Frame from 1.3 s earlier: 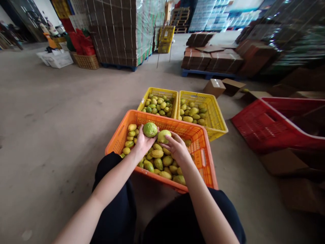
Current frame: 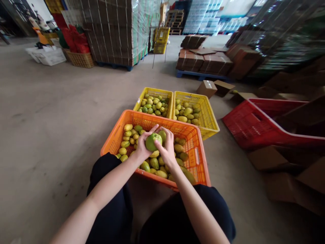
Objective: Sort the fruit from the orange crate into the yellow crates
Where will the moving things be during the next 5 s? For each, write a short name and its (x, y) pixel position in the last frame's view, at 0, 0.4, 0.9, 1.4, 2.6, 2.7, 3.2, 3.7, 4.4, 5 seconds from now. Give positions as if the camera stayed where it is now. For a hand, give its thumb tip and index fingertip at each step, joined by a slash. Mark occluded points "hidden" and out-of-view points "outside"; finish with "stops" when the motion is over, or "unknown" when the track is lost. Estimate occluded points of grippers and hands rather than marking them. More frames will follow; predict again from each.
large bumpy green lemon: (153, 142) (152, 149) (168, 141) (166, 142) (164, 142) (164, 142) (165, 140) (170, 142) (169, 147) (167, 144)
small yellow-green lemon: (162, 136) (152, 134) (150, 138) (151, 140) (145, 132) (145, 132) (146, 132) (148, 136) (152, 145) (146, 134)
left hand: (151, 134)/(158, 127) (147, 128)/(155, 131) (149, 129)/(154, 137) (151, 132)/(156, 139) (143, 124)/(149, 127) (143, 124)/(149, 126) (144, 123)/(149, 124) (145, 126)/(151, 128) (151, 134)/(154, 140) (142, 127)/(150, 125)
right hand: (153, 141)/(160, 129) (144, 154)/(151, 138) (158, 144)/(170, 133) (156, 146)/(167, 134) (168, 134)/(162, 135) (168, 134)/(163, 135) (170, 134)/(167, 133) (177, 131)/(169, 133) (171, 136)/(172, 138) (173, 137)/(168, 134)

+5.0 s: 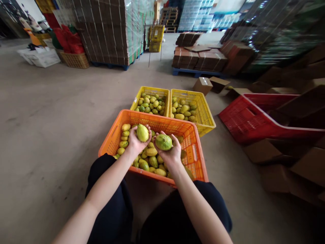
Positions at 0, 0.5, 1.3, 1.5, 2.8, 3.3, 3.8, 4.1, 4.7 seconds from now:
large bumpy green lemon: (164, 142) (165, 134) (164, 134) (164, 134) (191, 133) (158, 153) (187, 115) hidden hidden
small yellow-green lemon: (143, 133) (145, 125) (148, 127) (148, 127) hidden hidden hidden hidden hidden
left hand: (139, 126)/(147, 124) (143, 123)/(151, 122) (142, 123)/(154, 126) (142, 123)/(154, 126) (154, 114)/(153, 116) (141, 149)/(140, 146) (135, 146)/(133, 143) (135, 147)/(133, 143) (125, 160)/(130, 157)
right hand: (170, 135)/(165, 132) (172, 130)/(164, 129) (171, 131)/(159, 130) (171, 131)/(160, 130) (200, 125)/(198, 124) (159, 144)/(159, 147) (196, 111)/(192, 112) (202, 121)/(199, 120) (185, 136)/(185, 132)

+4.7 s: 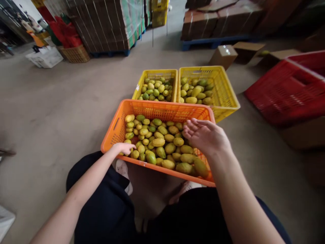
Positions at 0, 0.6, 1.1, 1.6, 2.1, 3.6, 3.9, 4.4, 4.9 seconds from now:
large pale green lemon: hidden hidden hidden hidden hidden (211, 123) (194, 114) (173, 121) (172, 117)
small smooth yellow and green lemon: hidden hidden hidden hidden hidden hidden (152, 104) (146, 116) (153, 114)
left hand: (129, 153)/(135, 150) (138, 125)/(138, 123) (136, 128)/(136, 122) (137, 130)/(138, 124) (140, 131)/(134, 127) (147, 125)/(146, 124) (146, 97)/(156, 104) (155, 126)/(150, 106) (159, 124)/(159, 105)
right hand: (194, 123)/(194, 118) (219, 123)/(219, 119) (219, 124)/(219, 120) (215, 122)/(216, 121) (205, 119)/(206, 118) (223, 114)/(209, 113) (205, 108)/(196, 107) (160, 130)/(175, 114) (160, 124)/(174, 109)

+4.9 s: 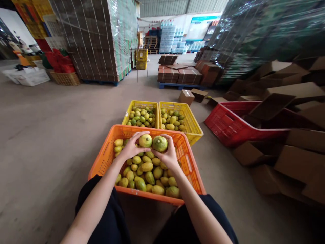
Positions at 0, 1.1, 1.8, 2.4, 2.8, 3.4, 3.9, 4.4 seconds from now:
large pale green lemon: (160, 144) (160, 147) (164, 139) (165, 137) (163, 138) (160, 142) (162, 145) (157, 144)
left hand: (150, 150)/(150, 133) (142, 134)/(150, 145) (153, 147)/(149, 133) (144, 137)/(143, 132) (141, 136)/(143, 132) (147, 136)/(147, 135) (148, 141)/(149, 139) (144, 134)/(145, 136)
right hand: (151, 149)/(161, 138) (163, 135)/(154, 144) (157, 144)/(165, 132) (166, 140)/(170, 137) (167, 139)/(167, 136) (163, 137)/(158, 138) (166, 137)/(162, 138) (160, 139)/(159, 137)

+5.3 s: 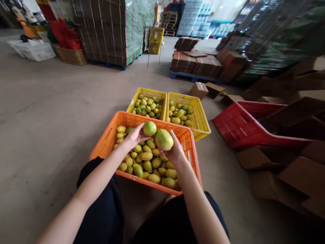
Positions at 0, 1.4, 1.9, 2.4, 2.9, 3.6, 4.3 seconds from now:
large pale green lemon: (164, 140) (167, 133) (167, 133) (167, 132) (168, 133) (168, 131) (167, 139)
small smooth yellow and green lemon: (150, 129) (148, 126) (151, 127) (151, 127) (152, 128) (150, 126) (142, 135)
left hand: (146, 122)/(149, 125) (155, 134)/(146, 121) (156, 135)/(150, 123) (156, 135)/(150, 123) (157, 136)/(150, 123) (154, 130)/(148, 122) (139, 128)/(145, 124)
right hand: (167, 128)/(160, 134) (158, 137)/(172, 129) (159, 136)/(174, 129) (158, 135)/(173, 129) (159, 136)/(174, 129) (161, 134)/(174, 130) (174, 132)/(164, 129)

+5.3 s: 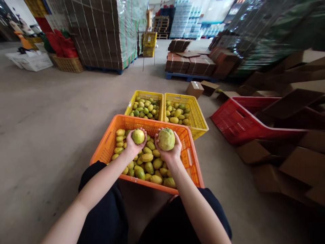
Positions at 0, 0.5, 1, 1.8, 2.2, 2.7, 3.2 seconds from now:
large pale green lemon: (166, 140) (186, 136) (189, 134) (163, 151) hidden hidden hidden
small smooth yellow and green lemon: (138, 137) (150, 161) hidden hidden hidden hidden hidden
left hand: (136, 130)/(138, 128) (152, 153)/(154, 154) (154, 122)/(155, 125) (131, 154)/(129, 152) (132, 154)/(129, 154) (130, 162)/(129, 159) (136, 145)/(135, 143)
right hand: (173, 131)/(165, 130) (196, 130)/(188, 125) (197, 130)/(191, 122) (165, 139)/(160, 141) (177, 128)/(175, 126) (169, 138)/(167, 137) (171, 137)/(171, 136)

